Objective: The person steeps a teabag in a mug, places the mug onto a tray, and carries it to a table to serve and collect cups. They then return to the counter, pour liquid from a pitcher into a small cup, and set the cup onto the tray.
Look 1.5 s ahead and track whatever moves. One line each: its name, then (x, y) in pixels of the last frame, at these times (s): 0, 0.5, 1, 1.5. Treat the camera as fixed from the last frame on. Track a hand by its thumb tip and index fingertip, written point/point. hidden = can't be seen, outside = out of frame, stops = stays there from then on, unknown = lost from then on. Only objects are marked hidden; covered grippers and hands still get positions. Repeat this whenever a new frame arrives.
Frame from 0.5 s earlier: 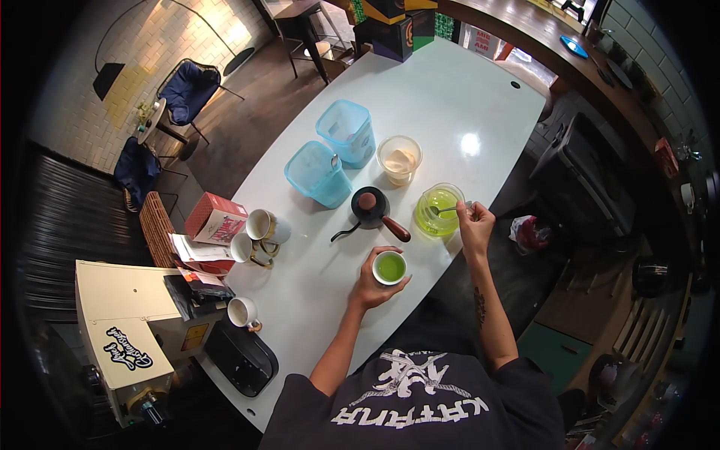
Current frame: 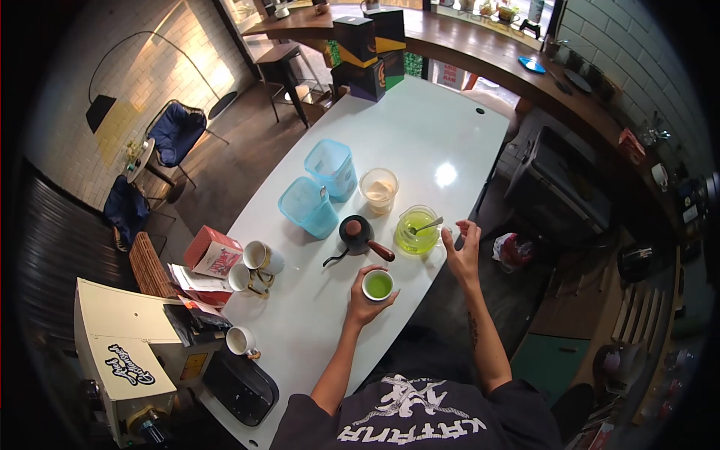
small white cup of green tea: (377, 286) (397, 295) (530, 367) (575, 421)
left hand: (398, 293)/(382, 270) (418, 304)/(404, 285) (531, 382)/(541, 361) (569, 434)/(578, 420)
right hand: (442, 231)/(458, 224) (504, 322)/(499, 326) (538, 410)/(533, 412) outside

